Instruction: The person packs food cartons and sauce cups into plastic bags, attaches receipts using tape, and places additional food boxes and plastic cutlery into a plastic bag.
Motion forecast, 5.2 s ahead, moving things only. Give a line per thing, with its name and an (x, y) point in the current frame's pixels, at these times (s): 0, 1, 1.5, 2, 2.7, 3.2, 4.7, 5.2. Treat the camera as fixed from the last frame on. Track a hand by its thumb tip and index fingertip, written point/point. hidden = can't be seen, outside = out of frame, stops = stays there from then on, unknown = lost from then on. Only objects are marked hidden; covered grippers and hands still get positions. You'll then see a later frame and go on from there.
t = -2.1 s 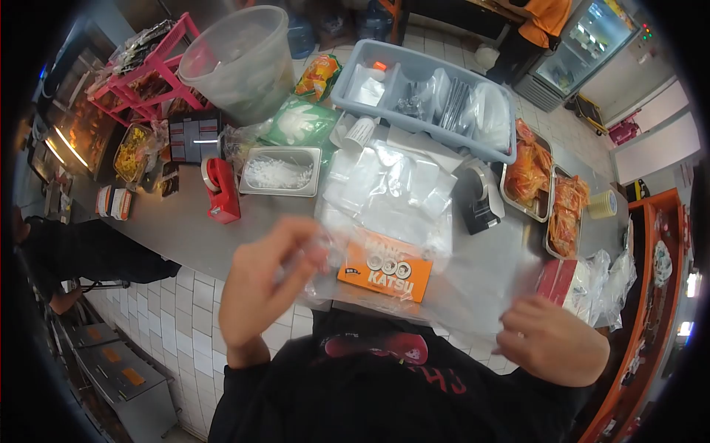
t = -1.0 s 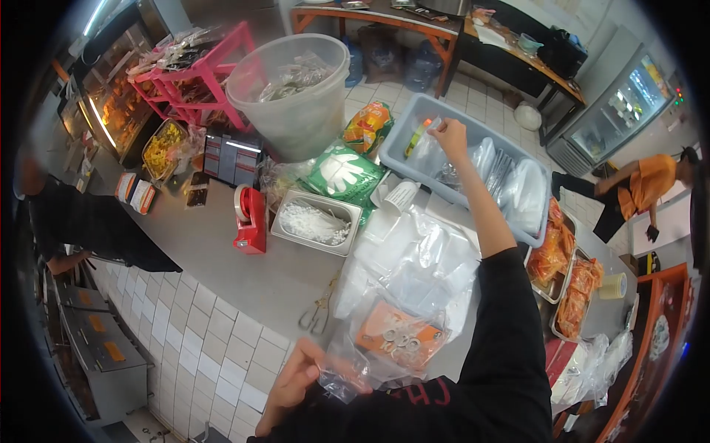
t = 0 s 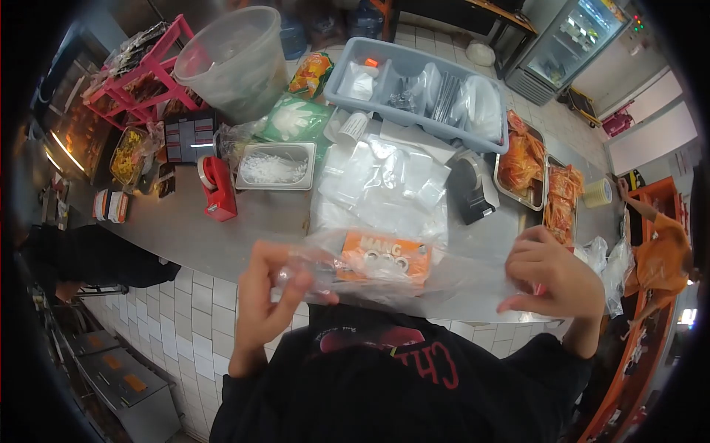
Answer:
orange katsu carton: (385, 260) (416, 291) (403, 266) (398, 239) (356, 263) (359, 267) (370, 262) (371, 264)
clear plastic bag: (394, 271) (436, 328) (411, 280) (399, 252) (360, 266) (364, 268) (368, 266) (370, 261)
left hand: (293, 272)/(284, 252) (427, 334)/(452, 330) (370, 284)/(364, 256) (338, 241)/(371, 256) (359, 278)/(334, 233) (365, 283)/(361, 267) (367, 262)/(360, 245) (367, 264)/(360, 251)
right hand: (502, 305)/(517, 300) (415, 308)/(404, 274) (391, 288)/(375, 270) (407, 236)/(408, 218) (354, 267)/(347, 241) (280, 163)/(282, 160) (383, 271)/(386, 256) (382, 272)/(385, 258)

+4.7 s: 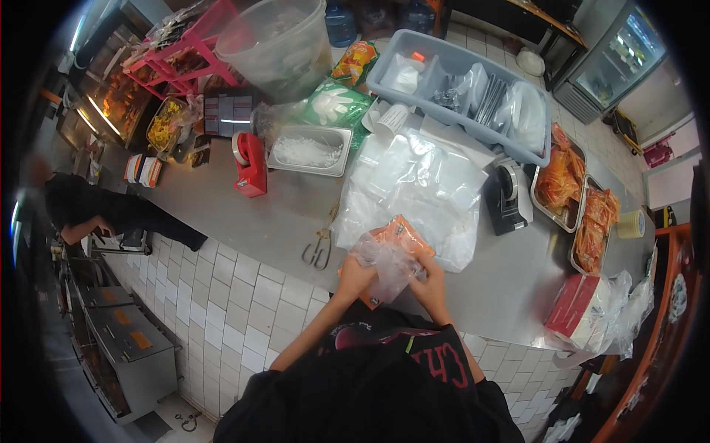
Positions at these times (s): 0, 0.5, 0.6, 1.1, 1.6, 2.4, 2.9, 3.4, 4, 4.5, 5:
clear plastic bag: (388, 262) (391, 258) (389, 264) (391, 268) (389, 267) (388, 266) (388, 264) (381, 261) (379, 258) (371, 262) (366, 264)
printed paper receipt: (390, 121) (390, 121) (390, 121) (390, 121) (390, 121) (390, 121) (390, 121) (389, 124) (438, 289) (427, 265) (422, 273)
left hand: (387, 258)/(384, 240) (387, 260)/(383, 245) (386, 265)/(384, 249) (390, 274)/(386, 252) (386, 281)/(391, 262) (382, 281)/(387, 264) (378, 271)/(379, 256) (380, 240)/(396, 219) (431, 274)/(443, 250) (415, 257)/(422, 241) (412, 274)/(412, 241)
right hand: (402, 270)/(408, 255) (401, 271)/(407, 257) (403, 270)/(408, 258) (405, 273)/(406, 266) (404, 278)/(401, 268) (404, 277)/(403, 270) (418, 260)/(420, 254) (396, 130)/(403, 122) (437, 287)/(450, 267) (524, 208)/(523, 211) (521, 241)/(521, 245)

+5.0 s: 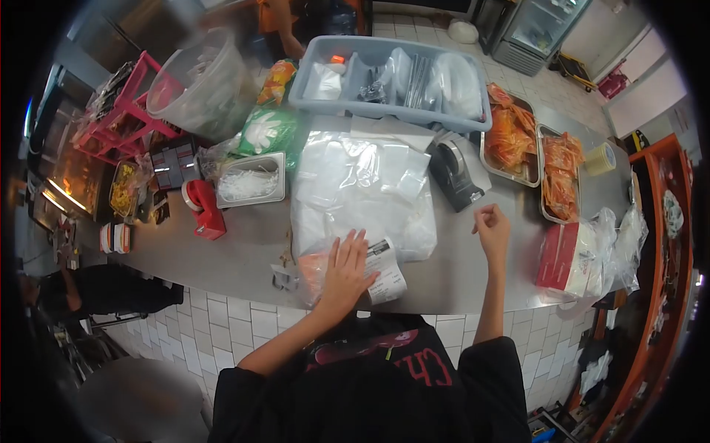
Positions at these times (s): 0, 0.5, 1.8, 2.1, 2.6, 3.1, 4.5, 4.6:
orange katsu carton: (331, 274) (334, 277) (357, 287) (337, 295) (329, 301) (486, 279) (510, 259) (510, 259)
clear plastic bag: (326, 277) (333, 282) (350, 286) (330, 286) (328, 288) (479, 270) (510, 259) (510, 259)
printed paper receipt: (383, 271) (379, 282) (395, 277) (367, 276) (358, 274) (487, 239) hidden hidden
left hand: (375, 274)/(364, 243) (374, 288)/(377, 261) (458, 199)/(458, 199) (359, 237)/(361, 231) (335, 243)/(344, 235) (479, 230)/(478, 231) unknown
right hand: (479, 212)/(481, 215) (371, 245)/(400, 252) (454, 303)/(444, 304) (364, 305)/(359, 309) (357, 300)/(359, 313) (551, 314)/(543, 311) unknown

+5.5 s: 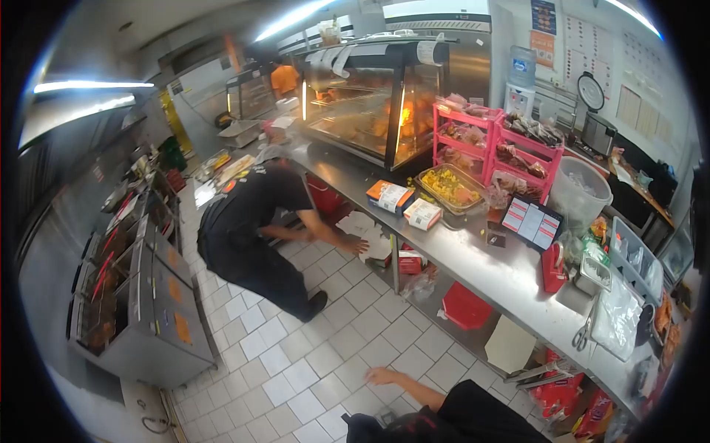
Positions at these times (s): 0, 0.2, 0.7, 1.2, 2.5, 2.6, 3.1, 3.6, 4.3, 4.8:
orange katsu carton: (389, 196) (389, 196) (389, 196) (390, 199) (521, 271) stops
printed paper receipt: (390, 196) (390, 196) (390, 196) (393, 203) (520, 272) (519, 269) (512, 266) stops
small white and yellow food box: (423, 214) (423, 214) (423, 214) (420, 212) (560, 308) (565, 304) (573, 298) stops
printed paper receipt: (424, 214) (424, 214) (424, 214) (423, 212) (564, 311) (569, 307) (574, 301) stops
clear plastic bag: hidden hidden hidden hidden hidden hidden (617, 311) (625, 314) (624, 300) (641, 301)
left hand: (322, 440)/(323, 440) (310, 407)/(311, 408) (330, 230)/(333, 234) (391, 192)/(380, 186) (520, 262)/(520, 250) (521, 260)/(522, 251) (606, 297)/(611, 296) (619, 331)/(620, 329) (620, 328)/(622, 317) (634, 297)/(645, 294)
right hand: (367, 381)/(362, 376) (346, 365)/(346, 365) (437, 219)/(437, 218) (416, 220)/(428, 197) (554, 324)/(574, 298) (560, 318)/(579, 294) (617, 316)/(621, 316) (627, 311)/(627, 310) (643, 296)/(640, 298) (664, 293)/(660, 296)

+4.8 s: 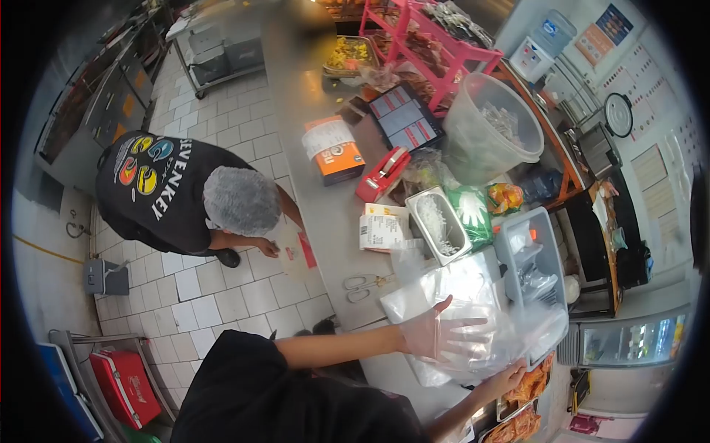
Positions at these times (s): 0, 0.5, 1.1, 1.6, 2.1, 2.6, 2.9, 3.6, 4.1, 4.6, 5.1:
clear plastic bag: (472, 327) (388, 356) (294, 397) (251, 345) (251, 382) (304, 326) (298, 297) (246, 221) (237, 249) (263, 229) (281, 228)
left hand: (452, 303)/(479, 321) (306, 363)/(324, 323) (236, 379)/(246, 378) (241, 362)/(248, 356) (262, 384)/(256, 382) (298, 341)/(287, 317) (273, 278)/(266, 266) (256, 240)/(258, 232) (236, 236)/(236, 235) (255, 225)/(255, 218) (256, 224)/(260, 209)
right hand: (524, 360)/(516, 356) (504, 375)/(493, 371) (383, 395)/(380, 391) (252, 374)/(262, 373) (312, 403)/(327, 400) (337, 348)/(346, 331) (342, 312)/(348, 298) (250, 222)/(246, 211) (240, 251)/(239, 236) (270, 223)/(258, 198) (316, 218)/(316, 182)

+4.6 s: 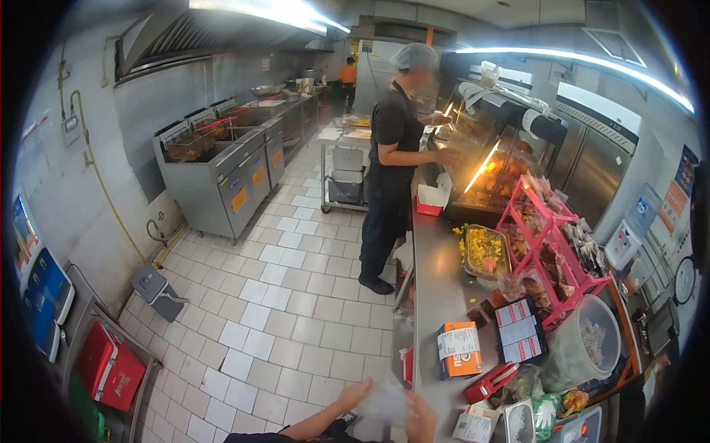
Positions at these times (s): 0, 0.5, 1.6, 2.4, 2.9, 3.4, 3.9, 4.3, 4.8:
printed paper receipt: (474, 427) (474, 427) (474, 427) (474, 427) (474, 427) (478, 430) outside stops
clear plastic bag: (385, 403) (404, 410) (425, 407) (386, 415) (418, 429) (408, 410) (448, 398) (433, 369) (462, 401)
left hand: (368, 389)/(368, 382) (377, 395)/(386, 384) (374, 400)/(384, 389) (355, 399)/(353, 392) (390, 420)/(401, 413) (389, 399)/(396, 392) (435, 388)/(442, 375) (432, 374)/(431, 364) (459, 426)/(464, 413)
right hand: (409, 412)/(410, 393) (439, 413)/(454, 389) (511, 409)/(526, 397) (431, 420)/(440, 411) (441, 429)/(455, 422) (491, 442)/outside outside outside (460, 442)/(498, 432)

